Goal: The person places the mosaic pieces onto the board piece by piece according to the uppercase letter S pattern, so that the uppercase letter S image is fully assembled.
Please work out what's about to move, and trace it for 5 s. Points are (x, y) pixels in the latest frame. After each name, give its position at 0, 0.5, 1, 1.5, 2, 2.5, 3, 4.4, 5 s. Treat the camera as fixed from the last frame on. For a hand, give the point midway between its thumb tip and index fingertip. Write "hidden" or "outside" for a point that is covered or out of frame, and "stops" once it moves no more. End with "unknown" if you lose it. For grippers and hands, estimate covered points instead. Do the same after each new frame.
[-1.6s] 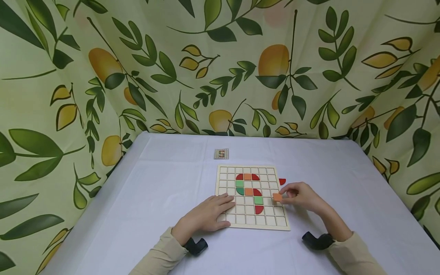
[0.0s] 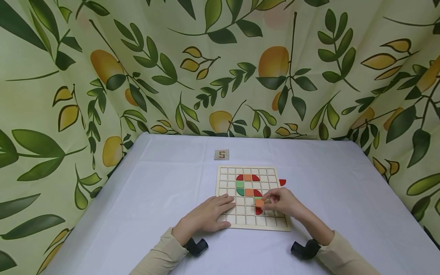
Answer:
orange square mosaic tile: (259, 203) (256, 204) (253, 206) (251, 207) stops
right hand: (264, 208) (260, 209) (258, 210) (255, 212) (255, 214) (256, 213) (262, 207) (282, 189) (284, 186)

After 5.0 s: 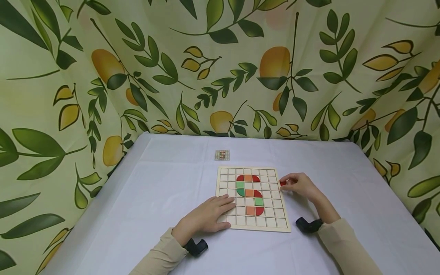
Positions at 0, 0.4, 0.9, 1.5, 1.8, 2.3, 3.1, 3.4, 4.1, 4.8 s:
red quarter-circle mosaic tile: (283, 183) (283, 182) (283, 182) (284, 184) (285, 185) (285, 185) (283, 187) (276, 186) (258, 193) (247, 201)
right hand: (284, 187) (286, 185) (286, 185) (287, 187) (288, 187) (289, 188) (288, 190) (280, 189) (263, 196) (251, 205)

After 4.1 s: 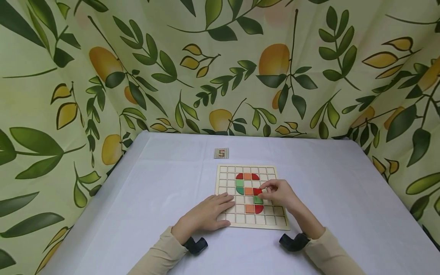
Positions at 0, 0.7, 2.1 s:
red quarter-circle mosaic tile: (257, 191) (246, 199) (241, 207)
right hand: (262, 194) (250, 204) (245, 212)

